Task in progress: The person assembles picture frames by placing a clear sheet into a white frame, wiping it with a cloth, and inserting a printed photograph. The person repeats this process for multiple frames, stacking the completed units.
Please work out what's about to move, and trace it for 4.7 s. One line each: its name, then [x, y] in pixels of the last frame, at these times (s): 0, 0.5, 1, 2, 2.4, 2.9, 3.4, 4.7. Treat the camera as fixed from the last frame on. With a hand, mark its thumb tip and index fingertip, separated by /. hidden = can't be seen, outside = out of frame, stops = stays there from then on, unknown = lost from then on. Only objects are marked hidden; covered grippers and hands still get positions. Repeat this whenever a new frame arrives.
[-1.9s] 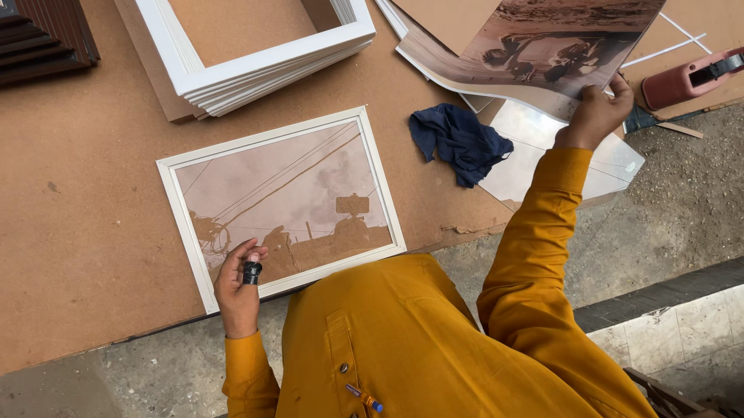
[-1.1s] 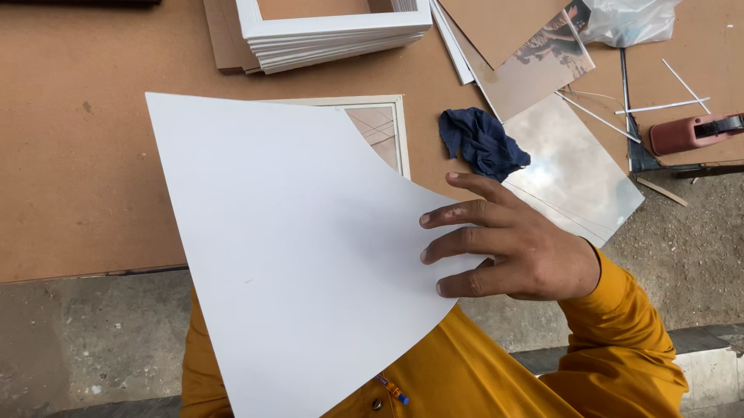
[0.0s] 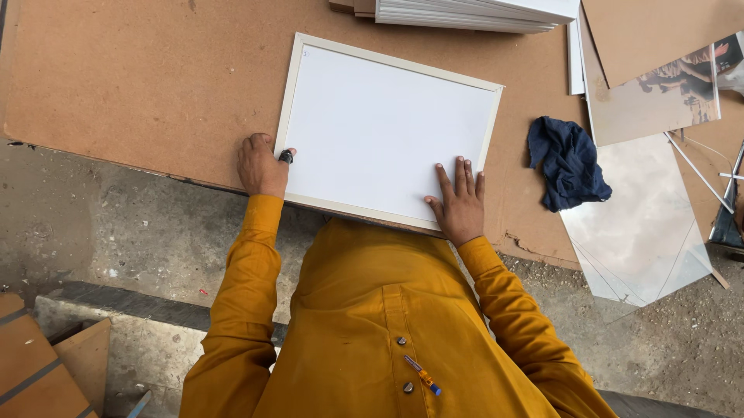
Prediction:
printed beach photograph: [389, 134] [385, 136] [393, 136] [384, 145] [386, 140] [393, 141] [415, 124] [312, 154]
left hand: [295, 150]/[266, 138] [294, 144]/[275, 140] [290, 142]/[276, 137] [295, 153]/[280, 138] [297, 158]/[278, 141] [297, 155]/[279, 139] [306, 150]/[326, 151] [239, 147]/[268, 130]
right hand: [424, 194]/[440, 160] [425, 200]/[448, 164] [453, 180]/[477, 155] [488, 175]/[485, 158] [470, 173]/[484, 159] [477, 154]/[486, 155] [483, 201]/[484, 186] [450, 183]/[448, 186]

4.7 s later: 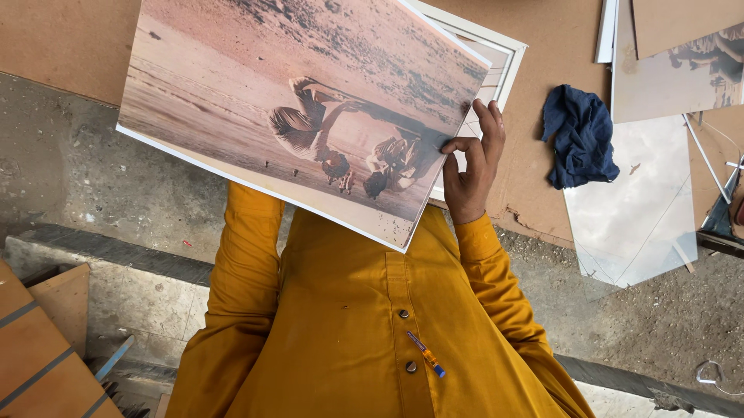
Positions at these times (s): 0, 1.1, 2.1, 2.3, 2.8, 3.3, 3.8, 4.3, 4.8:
printed beach photograph: [308, 104] [345, 84] [547, 118] [689, 101] outside [731, 84] [440, 83] [417, 98] [412, 91]
empty white picture frame: hidden hidden outside outside outside outside [436, 62] [400, 77] [403, 72]
left hand: [226, 88]/[258, 72] [184, 85]/[184, 38] outside outside outside unknown
right hand: [454, 149]/[452, 152] [465, 167]/[471, 162] [633, 208]/[640, 199] [721, 240]/[725, 236] outside outside [549, 126]/[547, 107] [512, 121]/[509, 109] [506, 115]/[503, 104]

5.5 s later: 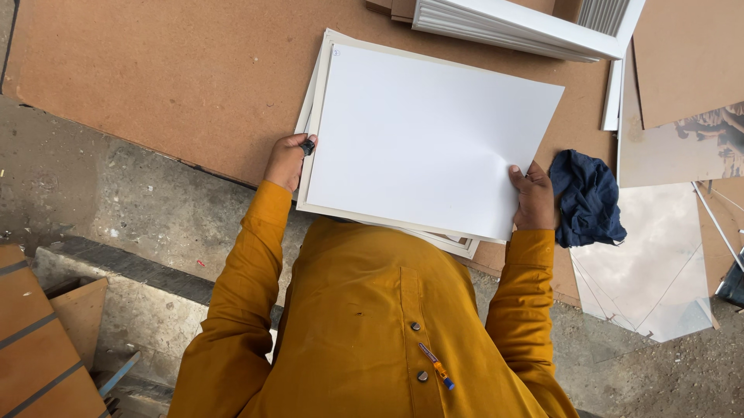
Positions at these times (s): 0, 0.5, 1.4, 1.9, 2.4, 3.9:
printed beach photograph: [428, 142] [427, 139] [414, 140] [414, 138] [417, 134] [402, 150]
empty white picture frame: [418, 137] [421, 137] [422, 140] [423, 138] [427, 137] [436, 140]
left hand: [318, 134]/[323, 135] [323, 139]/[326, 141] [317, 143]/[306, 131] [319, 147]/[301, 124] [317, 146]/[305, 124] [319, 147]/[328, 121]
right hand: [511, 166]/[509, 156] [510, 158]/[509, 146] [498, 153]/[534, 127] [496, 116]/[536, 89] [518, 108]/[542, 88] [494, 168]/[502, 170]

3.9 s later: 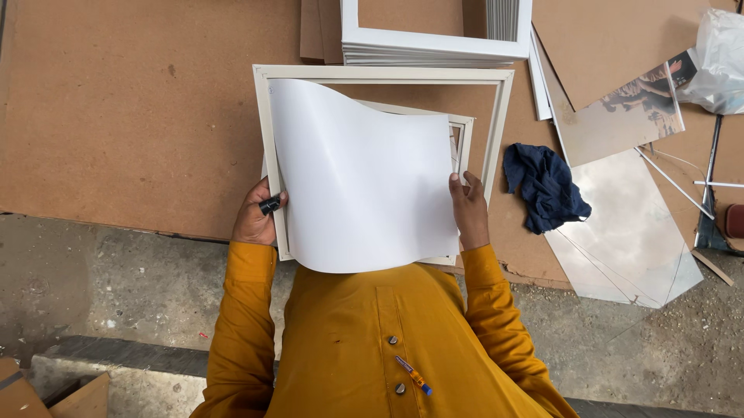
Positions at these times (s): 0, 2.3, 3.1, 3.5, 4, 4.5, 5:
printed beach photograph: [363, 180] [464, 171] [357, 246] [345, 179] [315, 188] [166, 155] [206, 162]
empty white picture frame: [381, 165] hidden [442, 22] hidden hidden hidden hidden
left hand: [283, 196]/[288, 170] [293, 47]/[298, 75] [198, 173]/[254, 158] [252, 182]/[246, 152] [233, 180]/[231, 155] [85, 199]/[69, 170] [107, 178]/[90, 151]
right hand: [451, 177]/[461, 177] [551, 225]/[550, 212] [449, 238]/[436, 219] [467, 177]/[475, 147] [430, 208]/[430, 191] [376, 201]/[374, 186] [397, 199]/[394, 192]

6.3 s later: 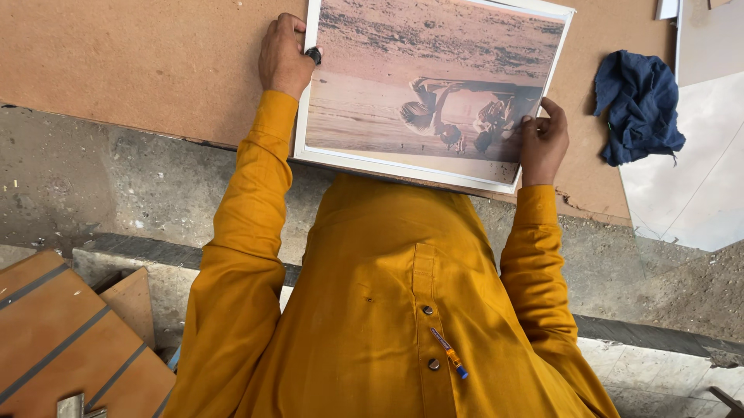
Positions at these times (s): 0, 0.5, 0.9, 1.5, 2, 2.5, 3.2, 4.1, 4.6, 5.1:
printed beach photograph: [428, 84] [422, 74] [422, 77] [417, 85] [417, 87] [427, 83] [425, 90] [278, 102] [217, 33] [233, 34]
clear glass sheet: [692, 168] [692, 168] [692, 168] [692, 168] [692, 168] [692, 168] [692, 168] [692, 168] [692, 168] [690, 194]
left hand: [325, 45]/[304, 18] [321, 51]/[306, 21] [323, 49]/[305, 21] [322, 50]/[307, 21] [323, 44]/[308, 20] [320, 30]/[306, 10] [326, 46]/[310, 17] [246, 106]/[255, 89] [105, 64]/[94, 43] [153, 55]/[137, 33]
right hand: [527, 112]/[539, 97] [520, 121]/[535, 102] [512, 107]/[540, 79] [530, 140]/[521, 131] [528, 139]/[528, 129] [519, 129]/[515, 126] [518, 122]/[531, 117] [423, 187]/[410, 180] [430, 95]/[434, 77] [641, 239]/[640, 234]

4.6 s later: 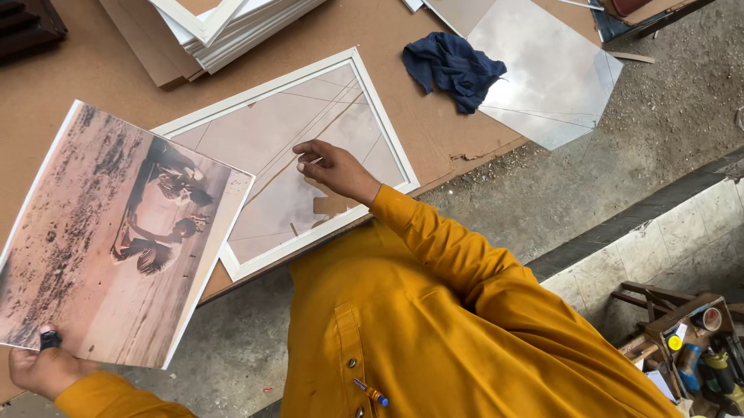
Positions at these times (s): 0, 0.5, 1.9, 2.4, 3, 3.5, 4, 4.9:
printed beach photograph: [116, 238] [128, 231] [118, 237] [26, 251] [18, 255] stops
clear glass sheet: [546, 75] [541, 92] [543, 70] [221, 102] [113, 204] [103, 222] [96, 229] [106, 222]
left hand: [46, 322]/[27, 313] [80, 287]/[57, 281] [151, 262]/[81, 262] outside outside outside outside outside
right hand: [301, 167]/[296, 152] [540, 146]/[537, 143] [586, 83]/[577, 70] [274, 169]/[258, 162] [137, 198]/[129, 198] [155, 182]/[163, 173] [201, 212]/[179, 189] [176, 218]/[156, 200]

